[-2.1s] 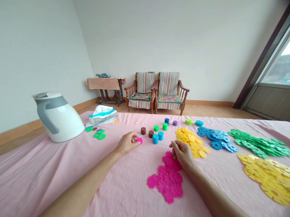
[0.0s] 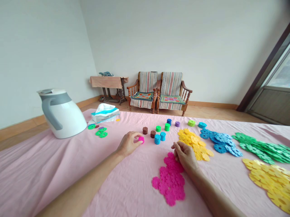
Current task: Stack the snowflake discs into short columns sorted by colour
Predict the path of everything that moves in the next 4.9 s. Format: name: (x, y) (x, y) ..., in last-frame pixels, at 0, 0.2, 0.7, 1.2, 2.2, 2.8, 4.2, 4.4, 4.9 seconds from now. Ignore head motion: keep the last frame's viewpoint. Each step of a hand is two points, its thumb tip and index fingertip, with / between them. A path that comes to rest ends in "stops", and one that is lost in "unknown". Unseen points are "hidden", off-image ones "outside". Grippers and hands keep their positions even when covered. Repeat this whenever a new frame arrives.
magenta snowflake disc: (156, 182) (156, 182) (156, 182) (156, 182) (144, 156) (143, 155) (142, 139) stops
left hand: (142, 141)/(143, 138) (142, 141)/(143, 139) (142, 140)/(143, 135) (157, 197)/(159, 180) (143, 147)/(145, 146) (143, 155)/(145, 152) (146, 144)/(148, 141) (157, 169)/(162, 163) (162, 179)/(168, 173)
right hand: (174, 143)/(172, 149) (173, 143)/(172, 149) (173, 143)/(172, 149) (174, 142)/(173, 149) (173, 143)/(172, 150) (173, 143)/(172, 149) (173, 143)/(172, 150) (173, 143)/(172, 150) (183, 139)/(180, 145)

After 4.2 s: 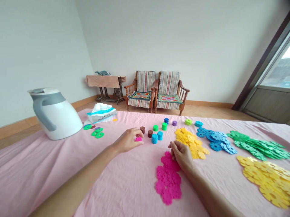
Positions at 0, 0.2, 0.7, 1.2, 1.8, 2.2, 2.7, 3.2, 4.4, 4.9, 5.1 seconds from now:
magenta snowflake disc: hidden (160, 172) (160, 172) (138, 136) (139, 139) (139, 139) (139, 139) (139, 139) hidden hidden hidden
magenta snowflake disc: hidden hidden hidden (164, 160) (164, 160) (164, 160) (163, 161) (152, 155) (138, 138) stops
left hand: (143, 144)/(145, 141) (154, 169)/(158, 163) (159, 179)/(165, 173) (138, 139)/(139, 136) (140, 141)/(140, 137) (163, 167)/(169, 161) (165, 167)/(170, 163) (151, 157)/(154, 155) (138, 140)/(140, 137) (140, 141)/(141, 138) (138, 142)/(143, 134)
right hand: (170, 142)/(169, 149) (170, 142)/(169, 149) (179, 139)/(177, 144) (176, 140)/(175, 146) (176, 140)/(174, 146) (180, 138)/(177, 145) (178, 139)/(176, 145) (177, 140)/(175, 146) stops

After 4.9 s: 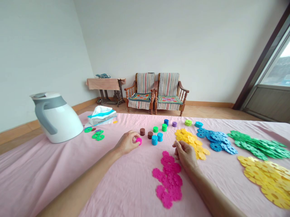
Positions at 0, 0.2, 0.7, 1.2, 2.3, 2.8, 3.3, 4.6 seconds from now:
magenta snowflake disc: (156, 173) (156, 173) (156, 173) (156, 173) (156, 173) (156, 171) (139, 136) (139, 140)
left hand: (140, 142)/(141, 140) (138, 144)/(143, 136) (134, 145)/(136, 139) (135, 151)/(137, 148) (135, 150)/(138, 148) (160, 184)/(164, 173) (140, 140)/(142, 137) (163, 167)/(168, 162)
right hand: (175, 141)/(174, 148) (175, 141)/(174, 148) (172, 143)/(169, 147) (146, 149)/(144, 147) (160, 142)/(157, 141) (181, 138)/(179, 144) stops

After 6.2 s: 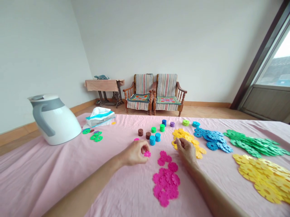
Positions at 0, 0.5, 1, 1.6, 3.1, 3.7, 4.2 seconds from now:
magenta snowflake disc: (147, 154) (136, 139) (136, 140) (136, 140) hidden hidden hidden
magenta snowflake disc: (161, 162) (161, 162) (161, 162) (161, 161) (137, 140) stops
left hand: (146, 158)/(149, 153) (137, 142)/(138, 139) (137, 143)/(139, 140) (166, 170)/(163, 160) (137, 145)/(138, 138) (141, 146)/(143, 137) (140, 145)/(143, 138)

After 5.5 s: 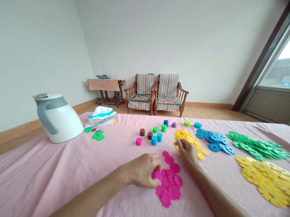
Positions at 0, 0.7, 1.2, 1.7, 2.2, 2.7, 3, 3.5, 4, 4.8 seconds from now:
magenta snowflake disc: (157, 174) (139, 139) stops
magenta snowflake disc: hidden hidden hidden hidden hidden hidden hidden (165, 173) (165, 173) (134, 149)
left hand: (155, 177)/(158, 174) (138, 141)/(140, 138) (139, 141)/(140, 138) (130, 148)/(134, 140) (130, 151)/(136, 149) (131, 151)/(136, 149) (131, 151)/(136, 149) (135, 152)/(141, 151) (163, 182)/(172, 171) (134, 153)/(137, 149)
right hand: (177, 139)/(176, 146) (177, 139)/(175, 146) (177, 139)/(175, 146) (158, 147)/(155, 149) (144, 147)/(142, 149) (143, 147)/(142, 148) (142, 147)/(142, 148) (178, 136)/(177, 137) (181, 137)/(178, 140) (179, 137)/(177, 141)

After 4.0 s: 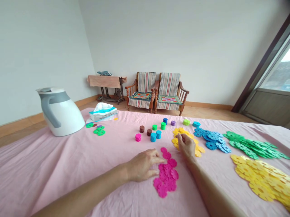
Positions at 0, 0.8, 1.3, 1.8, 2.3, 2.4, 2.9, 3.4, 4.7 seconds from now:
magenta snowflake disc: (162, 167) (133, 145) (134, 146) (133, 146) (133, 146) (133, 146) (133, 146) (133, 146) hidden
magenta snowflake disc: (164, 150) (164, 150) (164, 150) (164, 150) (164, 151) (161, 151) (158, 152) (160, 153) (132, 145)
left hand: (160, 176)/(168, 166) (133, 148)/(136, 145) (131, 148)/(135, 146) (153, 155)/(159, 152) (160, 152)/(163, 153) (158, 153)/(162, 153) (158, 156)/(159, 151) (157, 155)/(158, 155) (138, 146)/(141, 144)

